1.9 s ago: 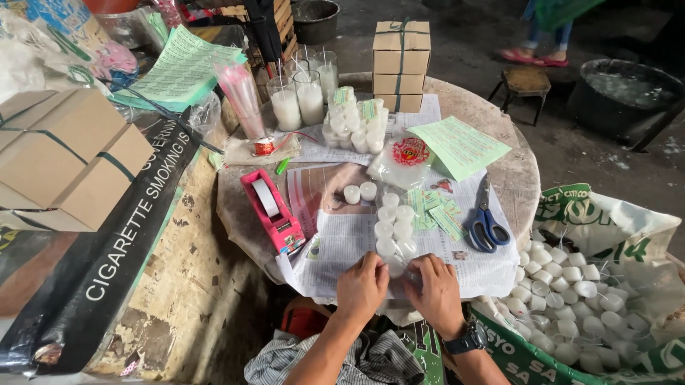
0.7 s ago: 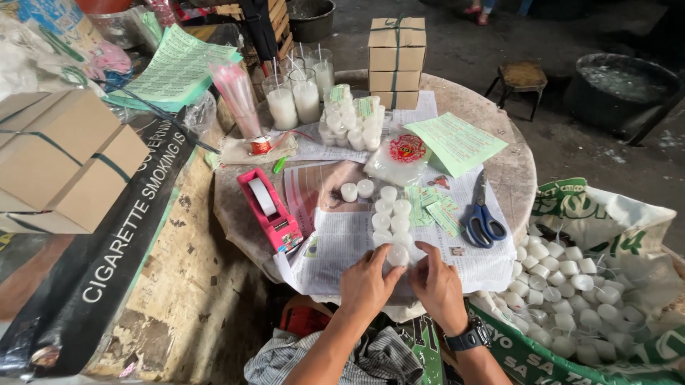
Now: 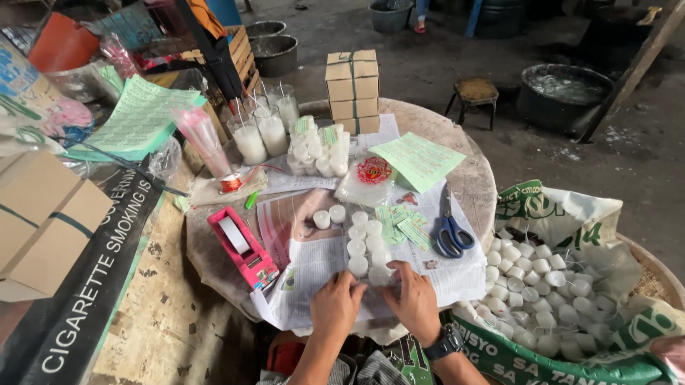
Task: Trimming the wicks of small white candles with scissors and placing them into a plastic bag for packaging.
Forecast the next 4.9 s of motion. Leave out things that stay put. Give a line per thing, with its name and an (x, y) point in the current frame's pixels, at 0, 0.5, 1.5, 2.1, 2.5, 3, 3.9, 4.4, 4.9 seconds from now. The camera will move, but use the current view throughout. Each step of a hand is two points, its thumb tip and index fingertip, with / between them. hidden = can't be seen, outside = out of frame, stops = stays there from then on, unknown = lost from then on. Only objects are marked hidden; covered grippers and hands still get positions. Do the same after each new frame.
small white candle: (379, 275) (383, 270) (380, 259) (380, 259) (380, 259) hidden hidden hidden hidden
small white candle: (321, 218) (321, 218) (321, 218) (323, 216) (344, 260) (362, 294) (341, 277) stops
small white candle: (337, 214) (337, 214) (337, 214) (337, 214) (337, 214) (337, 214) (340, 205) (327, 237) (368, 290)
left hand: (365, 287)/(351, 288) (363, 278)/(355, 279) (362, 272)/(355, 278) (324, 220)/(319, 205) (346, 270)/(337, 253) (367, 308)/(361, 305) (332, 217)/(344, 202) (327, 251)/(315, 227) (366, 300)/(362, 285)
right hand: (384, 288)/(391, 266) (385, 287)/(395, 270) (386, 276)/(395, 273) (390, 272)/(392, 268) (392, 272)/(391, 253) (379, 278)/(370, 270) (365, 286)/(362, 276) (364, 287)/(367, 275) (375, 276)/(366, 277)

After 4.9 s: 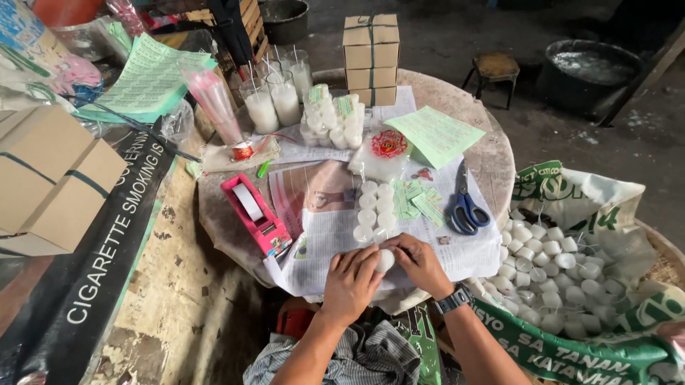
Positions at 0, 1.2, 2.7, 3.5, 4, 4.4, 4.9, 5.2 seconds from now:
left hand: (382, 269)/(379, 254) (372, 265)/(352, 262) (368, 258)/(360, 258) (353, 263)/(344, 249) (351, 216)/(349, 213) (346, 200)/(339, 197) (359, 254)/(349, 254) (357, 252)/(349, 252)
right hand: (392, 247)/(382, 247) (386, 268)/(409, 260) (393, 260)/(402, 266) (425, 252)/(422, 242) (387, 221)/(384, 202) (391, 210)/(387, 193) (383, 262)/(391, 261) (381, 257)/(390, 259)

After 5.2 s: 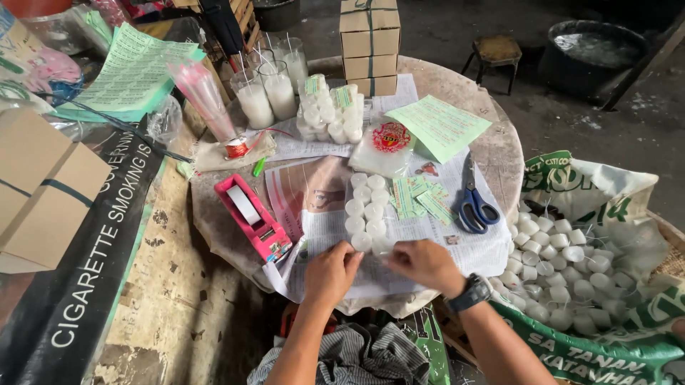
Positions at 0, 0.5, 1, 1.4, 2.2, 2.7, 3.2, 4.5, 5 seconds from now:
clear plastic bag of white candles: (368, 214) (371, 219) (371, 219) (371, 219) (371, 220) (372, 223) (373, 222) (371, 226) (370, 228)
small green paper label: hidden (408, 198) (415, 216) (402, 302) (347, 315) (373, 314) (375, 293) (380, 257) (380, 257)
left hand: (362, 258)/(353, 258) (351, 242)/(335, 220) (354, 240)/(347, 218) (378, 306)/(379, 306) (343, 323)/(338, 311) (358, 330)/(362, 334) (369, 307)/(374, 306) (373, 282)/(370, 289) (373, 289)/(377, 282)
right hand: (387, 262)/(396, 264) (404, 211)/(403, 203) (441, 216)/(432, 225) (419, 312)/(408, 283) (387, 293)/(383, 272) (390, 273)/(390, 273) (385, 275)/(384, 274) (384, 288)/(382, 283) (387, 289)/(381, 284)

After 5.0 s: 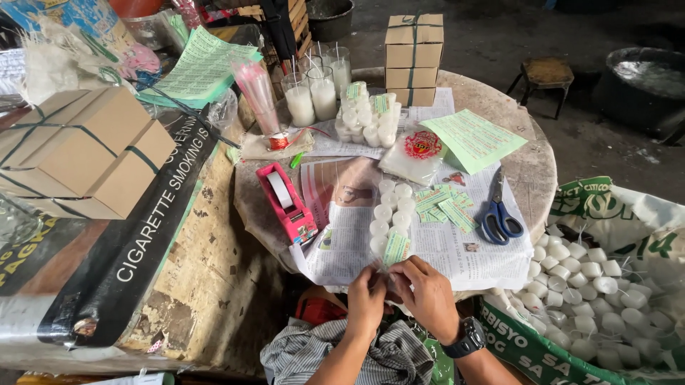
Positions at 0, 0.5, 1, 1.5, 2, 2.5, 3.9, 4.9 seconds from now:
small green paper label: (395, 248) (396, 243) (394, 240) (394, 242) (396, 244) (394, 242) (392, 232) (393, 234)
left hand: (385, 276)/(390, 271) (381, 284)/(391, 268) (384, 285)/(386, 254) (388, 283)/(388, 282) (391, 277)/(396, 245) (390, 279)/(388, 270) (391, 280)/(393, 280) (390, 294)/(371, 271)
right hand: (397, 276)/(393, 271) (398, 274)/(395, 269) (397, 276)/(393, 272) (396, 276)/(391, 270) (394, 277)/(391, 272) (396, 274)/(392, 269) (404, 267)/(399, 262) (412, 246)/(401, 229)

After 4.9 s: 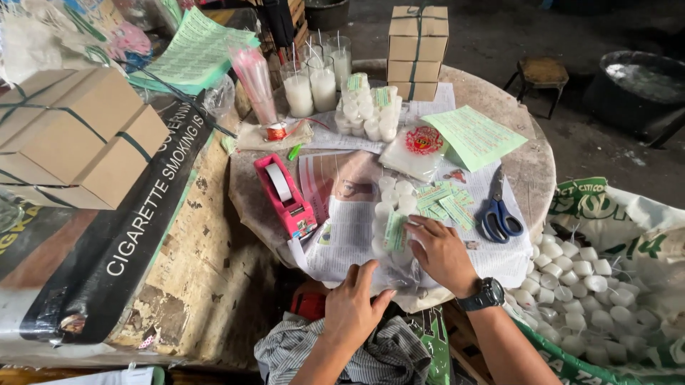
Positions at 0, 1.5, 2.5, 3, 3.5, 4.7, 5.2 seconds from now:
clear plastic bag of white candles: (394, 227) (394, 224) (401, 228) (394, 232) (388, 233) (384, 228) (378, 228)
left hand: (394, 291)/(375, 267) (372, 264)/(369, 272) (366, 224)/(347, 197) (358, 230)/(346, 204) (348, 251)/(339, 246) (369, 244)/(365, 235) (356, 248)/(350, 233)
right hand: (415, 242)/(404, 225) (400, 304)/(397, 249) (449, 226)/(434, 225) (447, 222)/(456, 199) (421, 259)/(424, 252) (384, 228)/(386, 215) (387, 214)/(385, 206)

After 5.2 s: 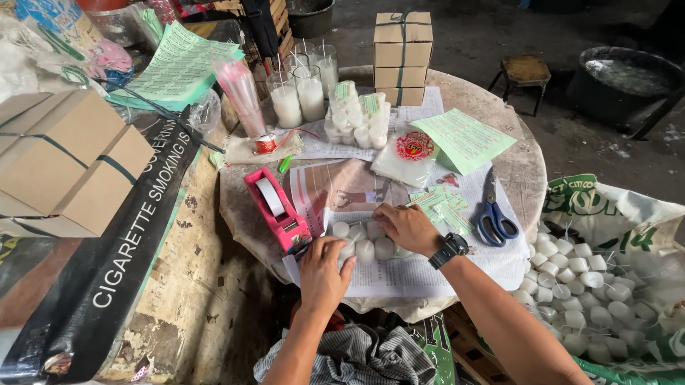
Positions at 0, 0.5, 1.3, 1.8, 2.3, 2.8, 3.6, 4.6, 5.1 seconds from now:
left hand: (353, 261)/(346, 246) (355, 263)/(350, 242) (354, 259)/(352, 236) (345, 252)/(343, 245) (341, 251)/(339, 251) (331, 259)/(332, 254) (333, 258)/(333, 255) (337, 256)/(334, 254) (339, 260)/(339, 261)
right hand: (383, 225)/(381, 216) (376, 234)/(371, 219) (378, 217)/(377, 208) (377, 226)/(375, 215) (383, 237)/(380, 226) (436, 248)/(438, 226) (430, 266)/(441, 255) (432, 241)/(424, 227) (436, 239)/(425, 221)

